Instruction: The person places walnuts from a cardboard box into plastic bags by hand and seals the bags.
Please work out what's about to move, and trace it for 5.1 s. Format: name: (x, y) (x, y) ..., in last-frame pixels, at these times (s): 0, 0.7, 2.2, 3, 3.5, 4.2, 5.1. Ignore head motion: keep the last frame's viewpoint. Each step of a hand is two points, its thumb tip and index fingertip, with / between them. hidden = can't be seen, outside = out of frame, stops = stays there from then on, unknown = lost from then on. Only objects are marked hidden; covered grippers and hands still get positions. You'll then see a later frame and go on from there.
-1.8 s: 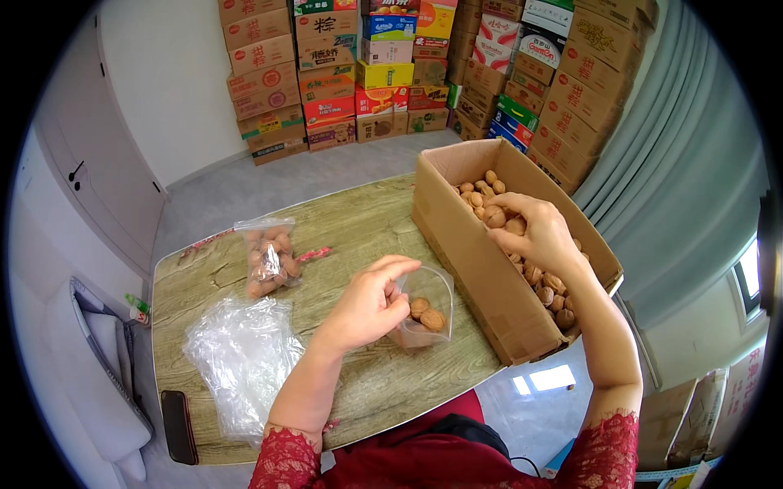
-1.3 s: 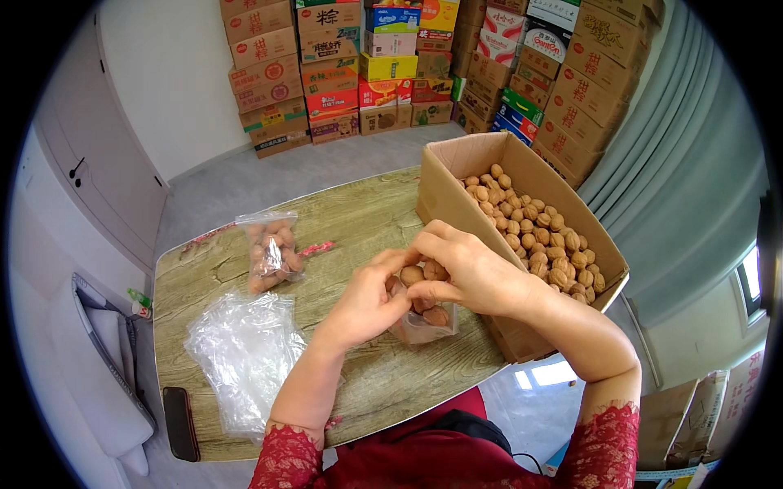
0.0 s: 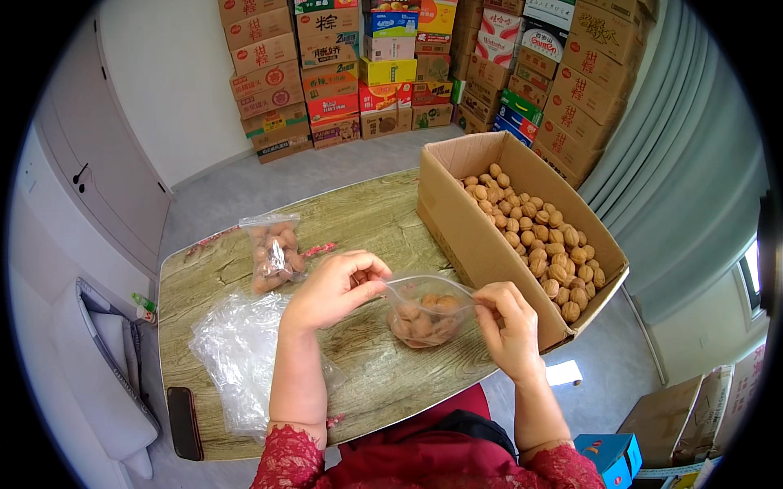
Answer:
clear zip bag of walnuts: (427, 313) (427, 317) (429, 328) (431, 325) (428, 322) (431, 323) (228, 228)
left hand: (380, 287)/(383, 278) (391, 289)/(388, 284) (429, 310)/(423, 303) (431, 306)/(425, 301) (421, 293)/(405, 290) (415, 367)/(406, 295) (223, 217)/(220, 222)
right hand: (478, 308)/(478, 298) (479, 310)/(482, 307) (450, 311)/(454, 307) (469, 310)/(472, 306) (479, 313)/(477, 310) (456, 345)/(469, 311) (455, 350)/(456, 326)

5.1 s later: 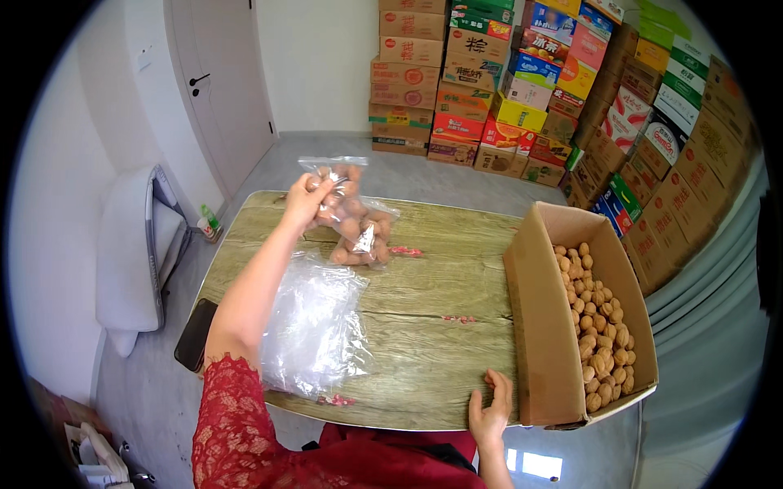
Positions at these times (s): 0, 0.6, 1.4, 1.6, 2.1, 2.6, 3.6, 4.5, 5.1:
clear zip bag of walnuts: (333, 193) (318, 216) stops
clear zip bag: hidden hidden (321, 316) (352, 311) (468, 322) (504, 325) (503, 334) (493, 329) (503, 325)
handful of walnuts: hidden hidden hidden hidden hidden hidden (574, 350) (509, 308) (481, 343)
left hand: (333, 181)/(326, 184) (305, 281)/(304, 260) (321, 280)/(328, 278) (362, 279)/(371, 278) (485, 330)/(487, 299) (492, 348)/(494, 343) (473, 341)/(485, 337) (484, 334)/(494, 330) (480, 338)/(489, 332)
right hand: (478, 393)/(490, 372) (475, 394)/(482, 379) (489, 403)/(494, 389) (585, 359)/(595, 332) (558, 374)/(566, 347) (554, 366)/(556, 343) (557, 358)/(555, 330) (494, 321)/(503, 282) (526, 330)/(532, 289)

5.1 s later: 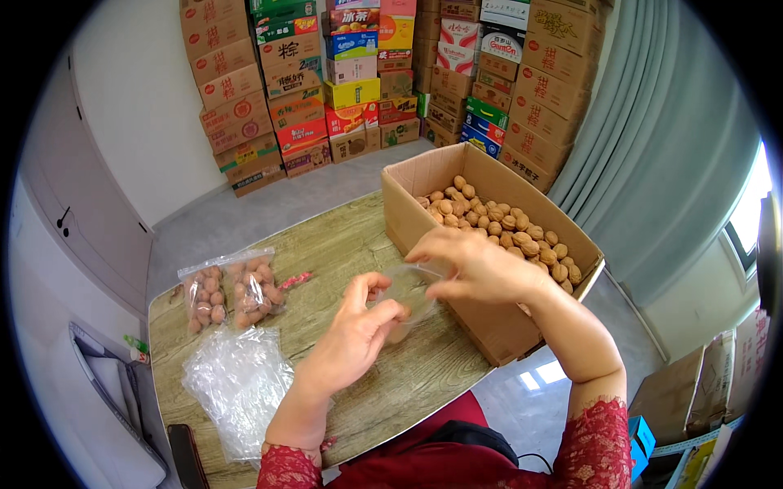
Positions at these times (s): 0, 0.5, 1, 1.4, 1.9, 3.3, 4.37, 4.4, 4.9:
clear zip bag: (407, 302) (402, 304) (405, 306) (418, 317) (413, 311) (406, 308) stops
handful of walnuts: hidden hidden hidden hidden hidden hidden (486, 257) (485, 257) (402, 242)
left hand: (394, 326)/(398, 317) (399, 330)/(398, 319) (400, 333)/(402, 325) (401, 349)/(408, 340) (406, 343)/(411, 337) (403, 334)/(401, 331) (405, 331)/(402, 326) stops
right hand: (433, 293)/(415, 254) (481, 294)/(463, 256) (466, 275)/(470, 269) (471, 279)/(460, 265) (467, 248)/(456, 222) (487, 289)/(471, 258) (474, 279)/(460, 259) (475, 278)/(463, 256) (402, 256)/(391, 229)

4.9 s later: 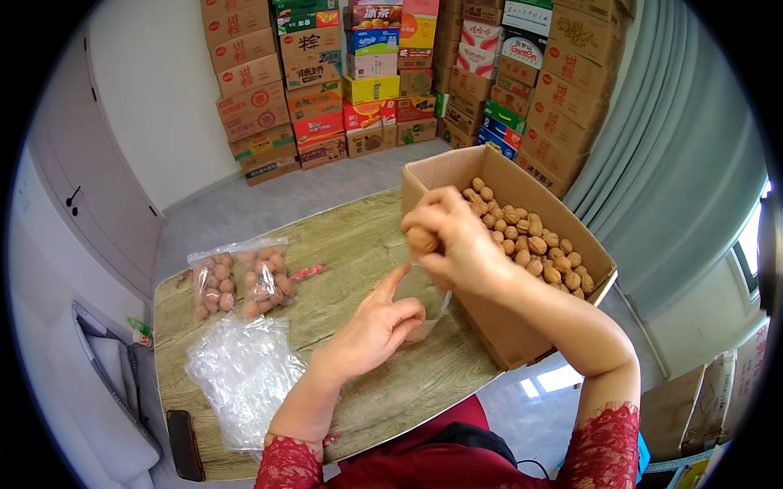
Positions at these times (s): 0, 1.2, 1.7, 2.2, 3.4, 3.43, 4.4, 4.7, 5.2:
handful of walnuts: hidden hidden (500, 240) (493, 247) (413, 298) stops
right hand: (422, 253)/(413, 226) (514, 257)/(517, 222) (494, 255)/(492, 230) (488, 268)/(485, 250) (410, 283)/(407, 259) (409, 281)/(407, 260) (479, 272)/(472, 252) (472, 267)/(462, 244) (456, 231)/(462, 212)

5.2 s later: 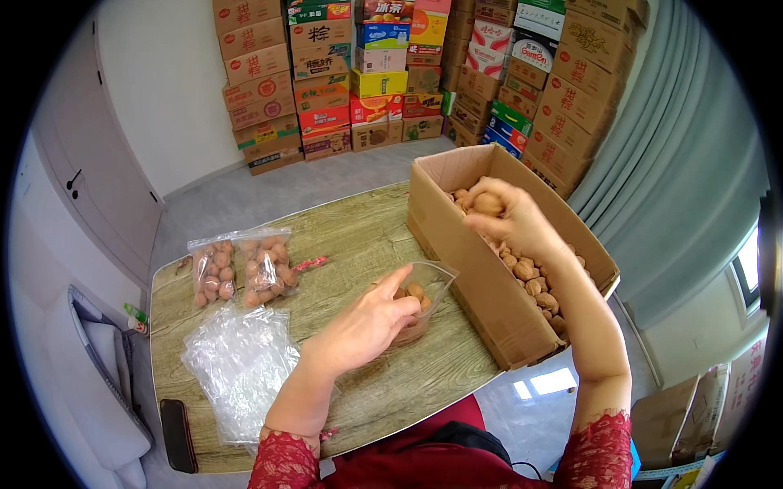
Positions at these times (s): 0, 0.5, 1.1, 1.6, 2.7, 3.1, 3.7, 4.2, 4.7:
clear zip bag: (416, 303) (415, 304) (405, 311) (407, 327) (407, 340) stops
handful of walnuts: (488, 205) (419, 290) hidden hidden hidden hidden hidden hidden hidden
left hand: (410, 321)/(412, 314) (412, 317)/(418, 308) (378, 288)/(372, 275) (351, 303)/(344, 300) (363, 311)/(360, 308) (370, 313)/(366, 308) (386, 317)/(381, 314) (397, 321)/(393, 317) (385, 322)/(379, 321)
right hand: (465, 227)/(471, 210) (436, 279)/(425, 260) (448, 285)/(446, 280) (458, 306)/(457, 303) (452, 316)/(455, 313) (443, 318)/(450, 314) (428, 320)/(430, 314) (412, 318)/(419, 316) (437, 320)/(444, 319)

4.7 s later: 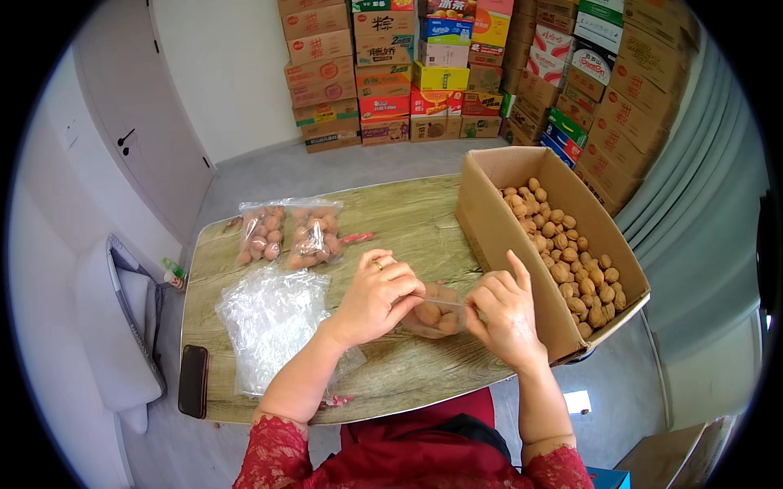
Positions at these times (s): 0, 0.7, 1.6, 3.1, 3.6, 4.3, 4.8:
clear zip bag: (434, 313) (444, 306) (370, 218) stops
clear zip bag: hidden hidden hidden (461, 333) (460, 313) (476, 300) (475, 311)
handful of walnuts: hidden hidden hidden hidden hidden (549, 274) (492, 244)
left hand: (420, 298)/(414, 295) (439, 324)/(439, 285) (276, 275)/(267, 264) (469, 335)/(469, 298) (456, 315)/(455, 301) (468, 305)/(454, 295) (468, 303)/(463, 292)
right hand: (470, 304)/(476, 304) (473, 315)/(484, 300) (465, 343)/(465, 339) (549, 318)/(546, 266) (532, 310)/(518, 268) (531, 290)/(520, 269) (477, 253)/(476, 221)

